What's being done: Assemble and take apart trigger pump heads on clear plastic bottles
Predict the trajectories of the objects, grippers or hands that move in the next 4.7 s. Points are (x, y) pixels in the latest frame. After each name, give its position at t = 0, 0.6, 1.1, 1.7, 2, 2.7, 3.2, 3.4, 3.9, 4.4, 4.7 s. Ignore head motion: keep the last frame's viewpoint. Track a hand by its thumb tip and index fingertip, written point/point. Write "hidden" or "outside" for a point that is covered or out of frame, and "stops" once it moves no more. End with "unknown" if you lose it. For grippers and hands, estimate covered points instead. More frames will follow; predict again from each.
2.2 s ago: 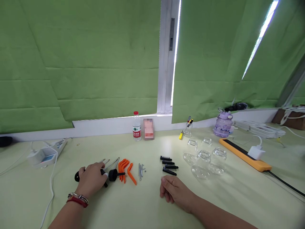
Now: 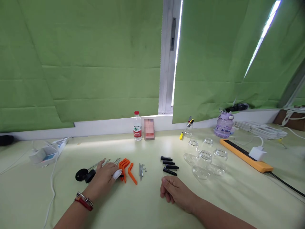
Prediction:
black plastic piston rod: (170, 172) (170, 172) (169, 171) (162, 182) (161, 186) (159, 187) (157, 186) (157, 188) (153, 188) (144, 198) (143, 197)
left hand: (120, 171)/(121, 176) (124, 177)/(126, 173) (127, 178)/(133, 171) (141, 191)/(149, 175) (149, 198)/(155, 179) (149, 196)/(155, 181) (149, 198)/(156, 183) (149, 196)/(157, 190) (149, 185)/(152, 188) (143, 195)/(146, 194) (146, 194)/(147, 196)
right hand: (162, 177)/(163, 195) (164, 195)/(164, 192) (175, 176)/(175, 174) (169, 184)/(167, 183) (167, 188)/(164, 186) (161, 184)/(160, 182) (161, 180)/(159, 180) (162, 183)/(160, 183) (170, 167)/(168, 168) (175, 170)/(170, 170) (174, 171)/(170, 172)

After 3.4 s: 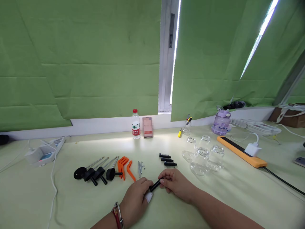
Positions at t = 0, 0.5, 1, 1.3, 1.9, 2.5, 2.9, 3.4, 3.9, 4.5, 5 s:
black plastic piston rod: (155, 185) (152, 185) (143, 195) (142, 194) (144, 191) stops
metal coil spring: (170, 167) (169, 167) (169, 167) (168, 167) (163, 172) (165, 172) (167, 172) (169, 172) (167, 176) (164, 178) (164, 178)
left hand: (148, 193)/(156, 187) (148, 182)/(151, 185) (142, 192)/(145, 191) (145, 191)/(145, 192) (149, 191)/(148, 190) stops
right hand: (160, 180)/(159, 180) (168, 164)/(166, 165) (173, 167)/(168, 167) (173, 168)/(168, 169) (166, 172)/(159, 169) (164, 175)/(158, 175) (166, 172)/(161, 171) (168, 175)/(167, 175) (164, 180)/(162, 181) (162, 183)/(159, 182) (161, 183)/(159, 182)

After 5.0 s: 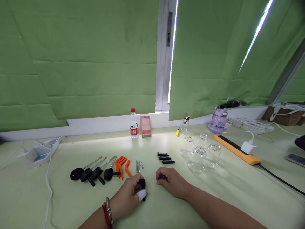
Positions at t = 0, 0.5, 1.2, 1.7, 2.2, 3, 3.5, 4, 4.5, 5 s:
black plastic piston rod: (143, 188) (143, 189) (143, 189) (143, 188) (144, 189) (149, 192) (150, 192) (149, 192) (148, 191) (151, 192)
metal coil spring: (163, 177) (163, 176) (162, 172) hidden hidden hidden hidden (155, 190) (156, 181) (153, 179)
left hand: (147, 193)/(145, 189) (147, 193)/(145, 190) (147, 193)/(145, 190) (147, 193)/(145, 189) (149, 194)/(146, 190) (154, 196)/(154, 192) (153, 197)/(154, 192) (153, 197)/(150, 194) stops
right hand: (160, 182)/(158, 181) (160, 180)/(158, 178) (163, 175)/(160, 172) (158, 182)/(159, 188) (160, 180)/(158, 186) (154, 182)/(151, 183) (154, 182)/(151, 184) (156, 181)/(151, 179) (160, 182)/(152, 180) (156, 177)/(152, 174)

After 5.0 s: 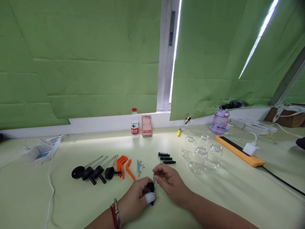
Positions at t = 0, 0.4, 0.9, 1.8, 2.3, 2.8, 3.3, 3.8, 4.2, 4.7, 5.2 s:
black plastic piston rod: (152, 192) (152, 192) (152, 192) (145, 197) (143, 198) (134, 192) (121, 208) (122, 207) hidden hidden hidden
black plastic piston rod: (169, 162) (169, 162) (169, 162) (169, 162) (169, 162) (169, 162) (166, 168) (164, 170) (156, 180) (148, 190) (144, 195)
left hand: (155, 197)/(153, 194) (155, 196)/(152, 193) (156, 197)/(153, 194) (142, 187)/(144, 192) (145, 195)/(148, 187) (133, 198)/(136, 196) (129, 188)/(130, 191) (128, 186)/(130, 185) (142, 187)/(148, 178) (144, 191)/(149, 192) (143, 189)/(145, 193)
right hand: (157, 177)/(153, 174) (155, 177)/(152, 173) (155, 179)/(153, 177) (149, 219)/(142, 182) (147, 215)/(140, 190) (171, 165)/(167, 162) (170, 168)/(166, 169) (169, 171)/(164, 171) (161, 180)/(158, 180) (162, 176)/(158, 175) (169, 169)/(163, 171)

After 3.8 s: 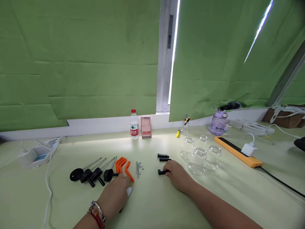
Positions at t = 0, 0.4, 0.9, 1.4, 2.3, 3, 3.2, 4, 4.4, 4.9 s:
black plastic piston rod: (121, 210) hidden hidden hidden hidden (122, 192) stops
black plastic piston rod: (163, 172) (155, 181) (147, 192) (143, 198) (145, 190) stops
metal coil spring: hidden (169, 169) hidden hidden hidden (166, 173) (166, 173) (161, 180) (160, 181) (161, 172)
left hand: (127, 188)/(129, 187) (141, 189)/(147, 179) (143, 193)/(148, 194) (143, 191)/(144, 195) (146, 194)/(150, 188) (147, 195)/(152, 190) (147, 196)/(153, 190) (146, 195)/(150, 195) stops
right hand: (168, 172)/(164, 173) (161, 182)/(157, 181) (162, 178)/(157, 176) (168, 171)/(163, 173) (160, 178)/(154, 181) (165, 177)/(162, 178) (165, 178)/(162, 179) (163, 182)/(158, 183) (162, 182)/(158, 182) (163, 174)/(158, 170)

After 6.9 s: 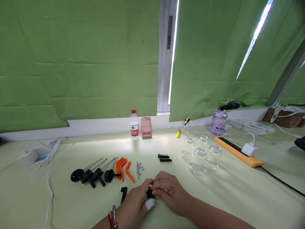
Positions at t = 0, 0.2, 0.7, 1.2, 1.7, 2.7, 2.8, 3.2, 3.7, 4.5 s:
black plastic piston rod: (151, 194) (150, 194) (150, 194) (150, 194) (150, 194) (151, 193) (151, 193) (151, 194) (149, 194) (149, 202)
metal coil spring: hidden hidden hidden hidden (160, 176) (154, 183) (154, 183) hidden hidden hidden
left hand: (153, 200)/(156, 190) (153, 200)/(156, 191) (153, 200)/(158, 192) (152, 200)/(156, 188) (151, 200)/(154, 196) (153, 201)/(155, 196) (153, 201)/(155, 195) (155, 201)/(157, 194) (155, 201)/(155, 196) (145, 199)/(148, 196)
right hand: (154, 190)/(150, 194) (154, 190)/(150, 194) (153, 191)/(150, 194) (159, 178)/(156, 182) (165, 177)/(158, 177) (157, 186)/(152, 182) (157, 186)/(152, 182) (157, 193)/(150, 189) (155, 197)/(149, 196) (153, 221)/(143, 199)

